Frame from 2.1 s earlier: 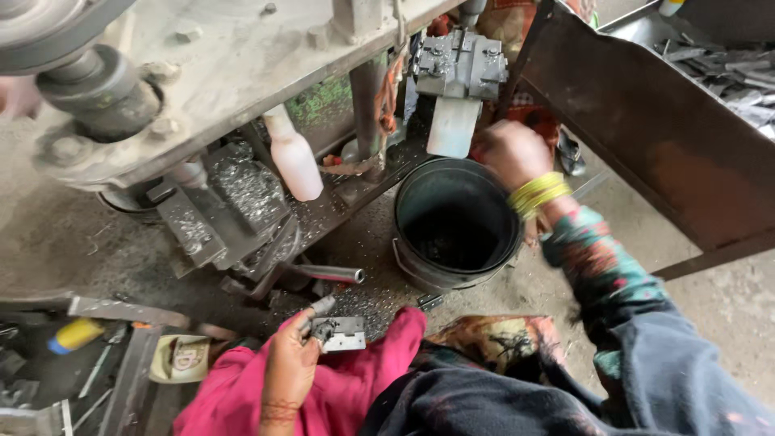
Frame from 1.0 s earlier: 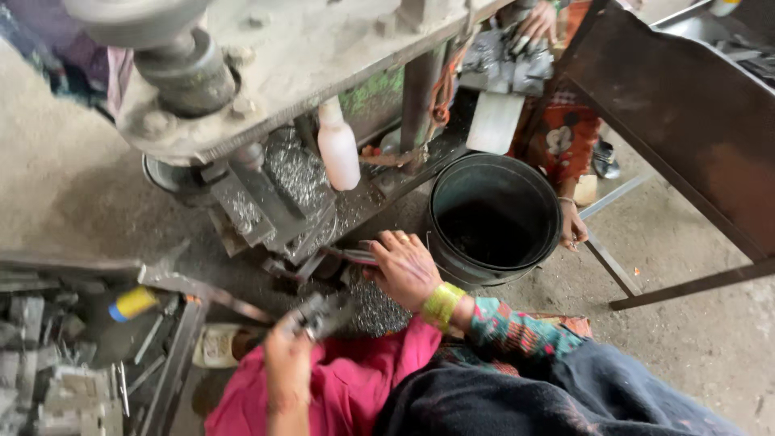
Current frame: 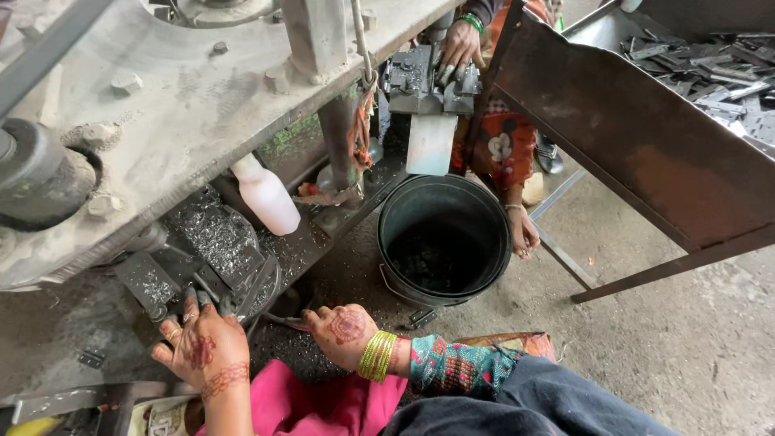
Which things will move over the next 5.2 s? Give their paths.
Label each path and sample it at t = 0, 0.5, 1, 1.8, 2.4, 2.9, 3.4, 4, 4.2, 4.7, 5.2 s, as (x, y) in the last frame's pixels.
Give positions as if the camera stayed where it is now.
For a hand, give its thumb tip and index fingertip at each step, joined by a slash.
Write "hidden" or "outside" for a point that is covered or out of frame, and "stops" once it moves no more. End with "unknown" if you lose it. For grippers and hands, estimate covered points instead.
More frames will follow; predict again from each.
bent metal lever handle: (294, 322) (320, 326) (309, 316) (304, 309) (323, 317) (319, 314) (285, 323) (287, 325) (288, 324) (284, 322) (293, 313)
steel hinge: (200, 291) (199, 287) (196, 276) (184, 273) (184, 270) (172, 266) (178, 274) (184, 283) (186, 283) (176, 280) (174, 273)
left hand: (224, 319)/(208, 307) (218, 310)/(207, 312) (193, 314)/(177, 313) (206, 290)/(205, 284) (205, 291)/(206, 283) (198, 279)/(196, 277) (202, 309)/(185, 298) (213, 314)/(197, 303) (202, 314)/(199, 300) (177, 291)/(172, 286) (198, 289)/(187, 279)
right hand: (317, 337)/(309, 316) (524, 98)/(557, 56) (332, 299)/(329, 304) (317, 328)/(316, 308) (328, 337)/(341, 321) (324, 337)/(334, 324) (305, 343)/(316, 326) (299, 347)/(309, 326) (303, 346)/(313, 327) (295, 350)/(305, 326) (299, 340)/(302, 317)

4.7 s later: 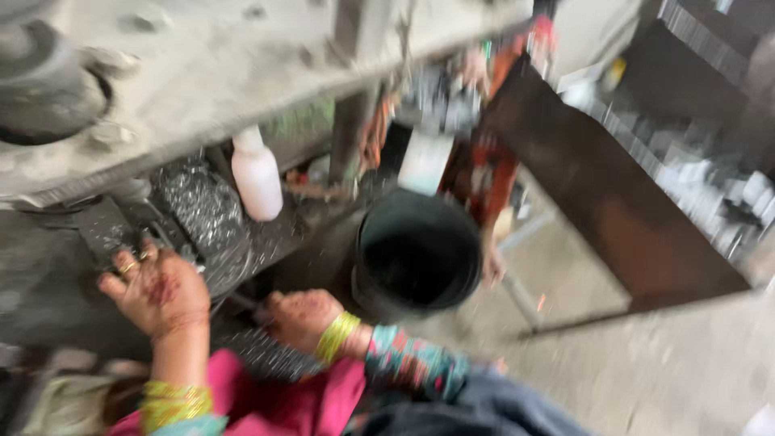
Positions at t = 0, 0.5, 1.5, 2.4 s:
bent metal lever handle: (248, 305) (251, 302) (283, 317) (281, 315)
steel hinge: (148, 239) (146, 232) (130, 224) (131, 211)
left hand: (146, 250)/(142, 244) (168, 253)/(158, 242) (156, 246)/(138, 233) (153, 239)/(151, 230)
right hand: (262, 332)/(276, 310) (268, 323)/(273, 301) (293, 330)/(303, 314) (288, 333)/(302, 320)

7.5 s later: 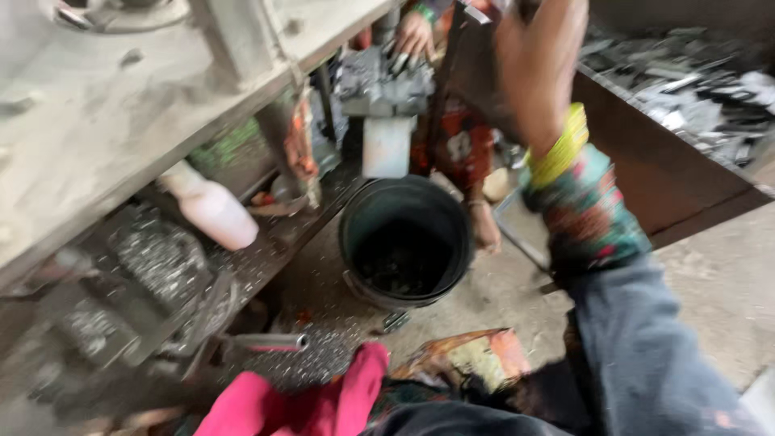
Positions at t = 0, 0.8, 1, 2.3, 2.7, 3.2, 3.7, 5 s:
bent metal lever handle: (266, 343) (266, 343) (247, 337) (283, 324) (283, 324) (283, 324) (246, 337) (286, 322)
steel hinge: hidden hidden hidden outside (188, 396) (183, 389) (148, 398) (106, 285)
right hand: (509, 21)/outside (284, 384)/(275, 360) (269, 370)/(267, 353) (151, 429)/(135, 419) (219, 384)/(209, 387) (215, 387)/(210, 378) (254, 364)/(240, 337) (300, 340)/(303, 323)

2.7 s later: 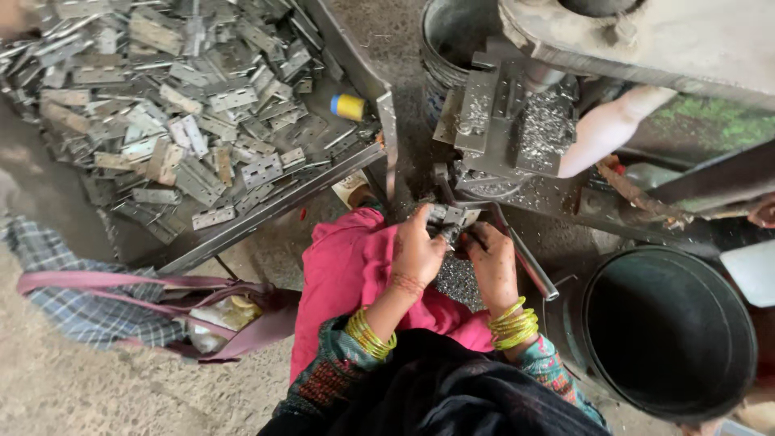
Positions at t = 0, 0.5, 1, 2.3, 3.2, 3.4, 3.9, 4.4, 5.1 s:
bent metal lever handle: (528, 262) (528, 262) (500, 235) (498, 250) (505, 234) (505, 220) (509, 227) (499, 239) (493, 261)
steel hinge: (448, 222) (452, 216) (443, 198) (493, 108) (493, 108) (494, 138) (494, 140) (492, 120) (494, 110)
left hand: (442, 234)/(440, 212) (445, 232)/(435, 211) (440, 200)/(446, 188) (492, 130)/(491, 109) (500, 141)/(497, 122) (490, 182)/(494, 157) (494, 169)/(493, 156) (495, 145)/(493, 128) (494, 139)/(492, 127)
right hand: (463, 238)/(457, 232) (462, 238)/(466, 230) (494, 259)/(513, 237) (499, 273)/(513, 268) (515, 249)/(542, 229) (525, 224)/(551, 204) (525, 232)/(546, 214) (501, 261)/(520, 250) (487, 271)/(502, 270)

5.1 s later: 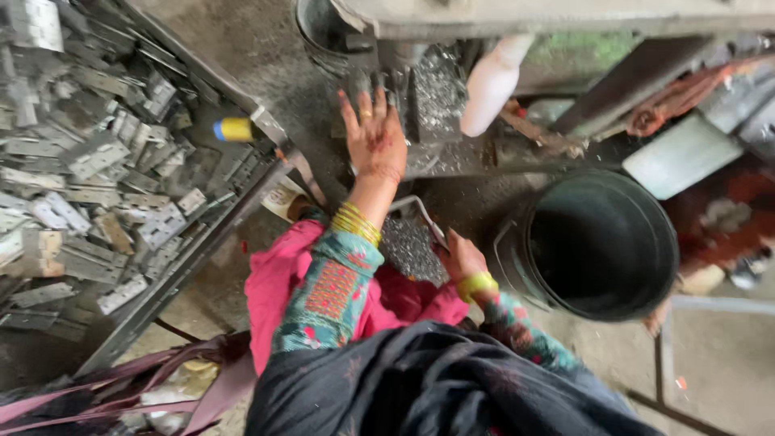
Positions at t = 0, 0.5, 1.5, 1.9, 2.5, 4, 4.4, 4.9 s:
bent metal lever handle: (436, 231) (431, 227) (435, 233) (431, 196) (427, 196) (435, 211) (434, 208) (435, 232)
steel hinge: (383, 87) (374, 74) (373, 76) hidden hidden hidden hidden hidden
steel hinge: hidden hidden hidden hidden hidden (392, 123) (391, 103) (382, 100)
left hand: (392, 115)/(387, 104) (386, 106)/(381, 92) (389, 104)/(385, 92) (237, 182)/(215, 159) (244, 171)/(217, 162) (406, 158)/(399, 143) (401, 132)/(391, 116) (381, 124)/(371, 104)
right hand: (431, 244)/(445, 238) (430, 245)/(444, 237) (431, 246)/(445, 243) (442, 203)/(450, 186) (441, 207)/(448, 191) (443, 212)/(454, 196) (442, 220)/(456, 194) (431, 246)/(446, 245)

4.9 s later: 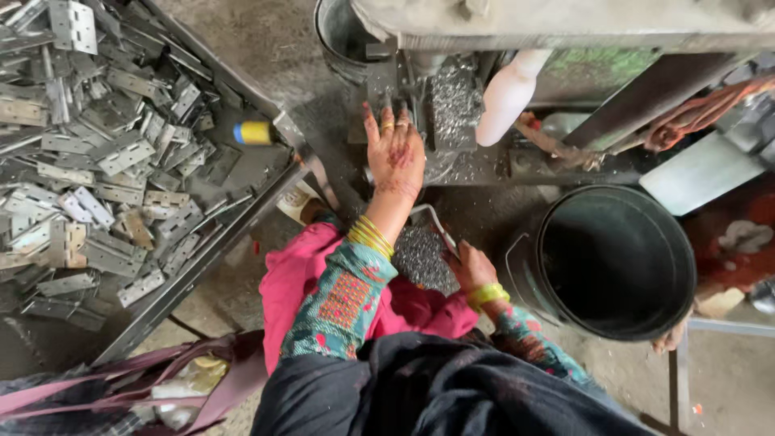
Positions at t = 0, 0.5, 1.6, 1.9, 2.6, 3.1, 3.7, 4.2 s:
bent metal lever handle: (447, 241) (450, 237) (448, 208) (445, 207) (450, 241) (454, 231) (451, 216) (451, 216)
steel hinge: (400, 109) (396, 91) (410, 103) (407, 134) (399, 102) (400, 87) (309, 177) hidden
left hand: (398, 132)/(389, 113) (414, 125)/(409, 113) (427, 145)/(420, 125) (410, 164)/(409, 157) (404, 127)/(403, 111) (410, 115)/(400, 100) (305, 177)/(297, 157) (252, 175)/(232, 154)
right hand: (442, 254)/(458, 254) (447, 251)/(464, 249) (459, 207)/(472, 190) (460, 208)/(473, 190) (448, 254)/(464, 248) (454, 249)/(471, 246) (473, 220)/(486, 205) (465, 215)/(475, 205)

